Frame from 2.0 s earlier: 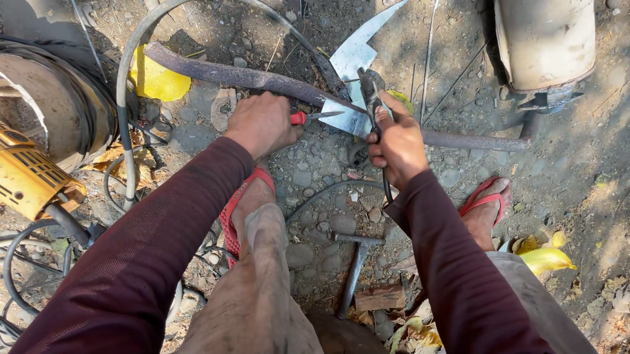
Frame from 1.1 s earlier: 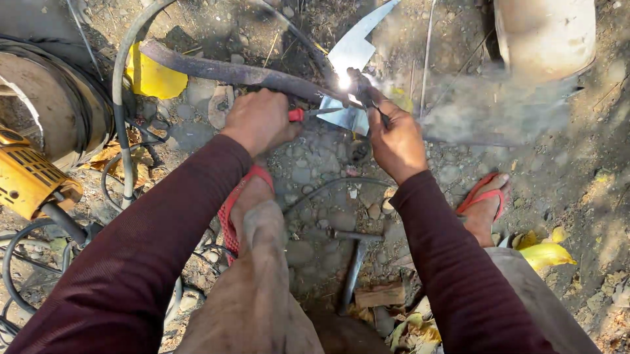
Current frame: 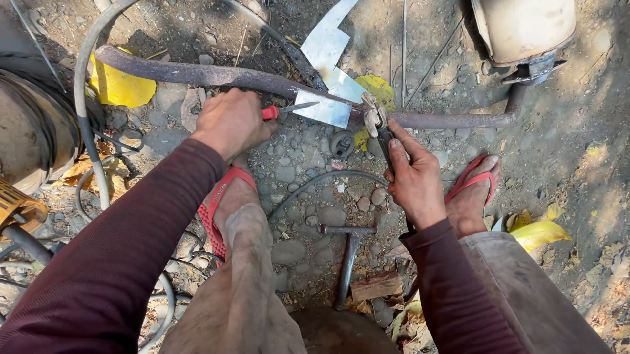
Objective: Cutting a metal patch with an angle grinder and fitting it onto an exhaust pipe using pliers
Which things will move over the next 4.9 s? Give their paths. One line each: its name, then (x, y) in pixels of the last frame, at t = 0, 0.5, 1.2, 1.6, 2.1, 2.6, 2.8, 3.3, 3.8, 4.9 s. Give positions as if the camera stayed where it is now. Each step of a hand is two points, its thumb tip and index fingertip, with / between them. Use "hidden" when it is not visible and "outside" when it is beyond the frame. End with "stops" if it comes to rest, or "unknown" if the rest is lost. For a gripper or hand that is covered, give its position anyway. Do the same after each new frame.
rectangular sheet metal patch: (323, 109) (320, 112) (321, 111) (321, 113) (316, 117) (320, 114) (317, 114) (319, 116) (315, 118) (313, 117)
welding electrode holder with cable: (381, 130) (382, 133) (369, 135) (370, 137) (363, 142) (365, 137) (366, 133) (368, 128) (346, 101) (341, 108)
right hand: (396, 143)/(392, 122) (397, 145)/(395, 123) (381, 156)/(380, 133) (382, 158)/(379, 132) (376, 160)/(373, 136) (372, 160)/(376, 134) (374, 160)/(375, 133) (377, 147)/(374, 124) (363, 91)/(361, 88) (354, 107)/(348, 100)

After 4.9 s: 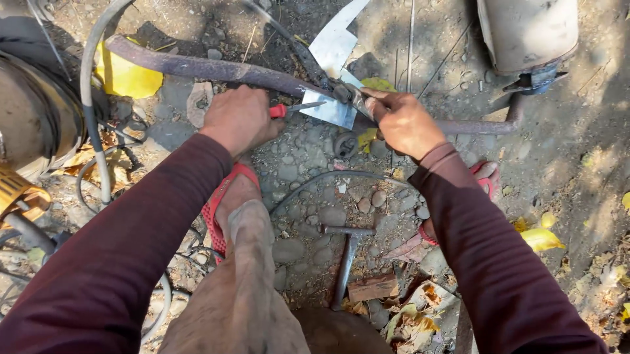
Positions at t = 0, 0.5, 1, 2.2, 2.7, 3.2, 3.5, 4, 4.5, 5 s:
red-handled pliers: (285, 110) (286, 105) (286, 104) (284, 112) (285, 108) (285, 115) (277, 119) (88, 69) outside (173, 67)
rectangular sheet metal patch: (329, 108) (330, 104) (332, 103) (331, 111) (332, 108) (331, 118) (324, 114) outside outside outside
welding electrode holder with cable: (358, 100) (399, 115) (385, 124) (370, 142) (376, 139) (375, 146) (429, 154) (449, 178) (382, 163) (347, 139)
left hand: (281, 125)/(257, 117) (279, 123)/(257, 116) (282, 123)/(258, 114) (281, 129)/(255, 120) (282, 127)/(258, 119) (284, 127)/(258, 119) (276, 136)/(251, 135) (140, 56)/(114, 72) (162, 8)/(143, 14) (198, 59)/(200, 86)
right hand: (372, 100)/(366, 92) (414, 133)/(410, 112) (398, 143)/(396, 124) (372, 170)/(383, 145) (374, 170)/(385, 144) (372, 170)/(385, 143) (413, 179)/(419, 154) (417, 193)/(414, 183) (371, 192)/(389, 173) (353, 168)/(364, 149)

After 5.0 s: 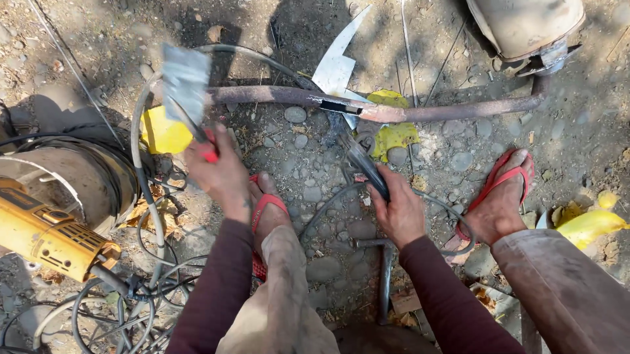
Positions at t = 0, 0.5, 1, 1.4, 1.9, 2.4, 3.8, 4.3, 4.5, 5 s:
red-handled pliers: (202, 141) (257, 183) (256, 184) (257, 183) (258, 184) (255, 185) (292, 133) (296, 119) (299, 116) (297, 111)
rectangular sheet metal patch: (185, 83) (270, 147) (268, 145) (269, 144) (277, 145) (276, 150) (335, 112) (339, 108) (343, 104) (342, 101)
welding electrode holder with cable: (362, 161) (344, 146) (336, 135) (338, 132) (319, 149) (339, 139) (433, 145) (413, 129) stops
left hand: (219, 129)/(225, 149) (270, 172)/(271, 188) (269, 174)/(267, 189) (270, 173)/(268, 188) (271, 173)/(266, 186) (268, 174)/(266, 187) (294, 152)/(282, 151) (291, 135)/(281, 133) (291, 130)/(283, 128) (295, 127)/(283, 124)
right hand: (374, 187)/(381, 167) (355, 171)/(352, 144) (351, 160)/(345, 136) (350, 157)/(348, 134) (357, 173)/(330, 150) (367, 152)/(347, 133) (429, 174)/(427, 180) (428, 147)/(417, 150) (427, 146)/(417, 150) (422, 146)/(413, 152)

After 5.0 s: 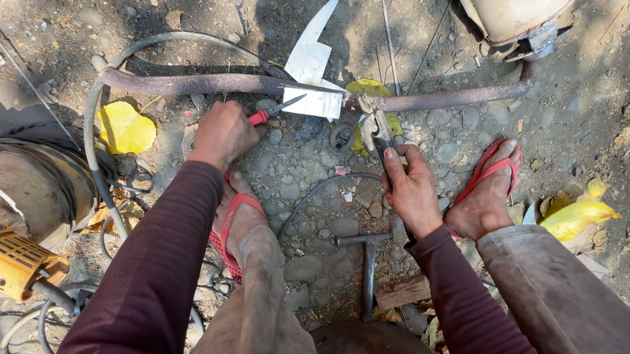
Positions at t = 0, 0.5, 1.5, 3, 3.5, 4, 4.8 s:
welding electrode holder with cable: (379, 133) (379, 131) (375, 119) (366, 119) (370, 99) (368, 106) (361, 100)
left hand: (262, 132)/(250, 130) (254, 129)/(248, 124) (251, 130)/(245, 125) (250, 130)/(240, 124) stops
right hand: (392, 150)/(384, 156) (394, 147)/(385, 152) (390, 136)/(384, 140) (373, 138)/(380, 139) (388, 108)/(387, 114) (386, 100)/(389, 106) (376, 105)/(377, 108)

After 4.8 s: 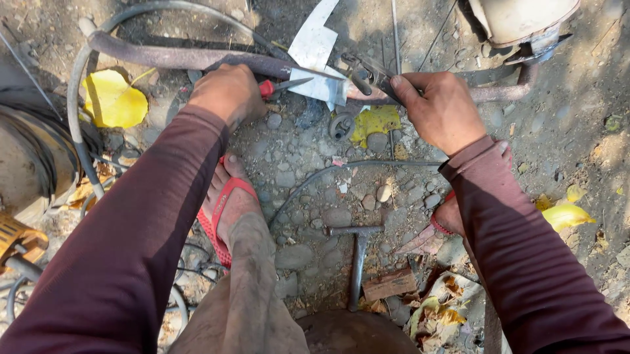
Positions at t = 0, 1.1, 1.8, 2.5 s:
welding electrode holder with cable: (378, 81) (363, 107) (374, 92) (376, 85)
right hand: (395, 87)/(393, 91) (366, 133)/(368, 142) (392, 101)/(390, 85) (392, 88)/(386, 78)

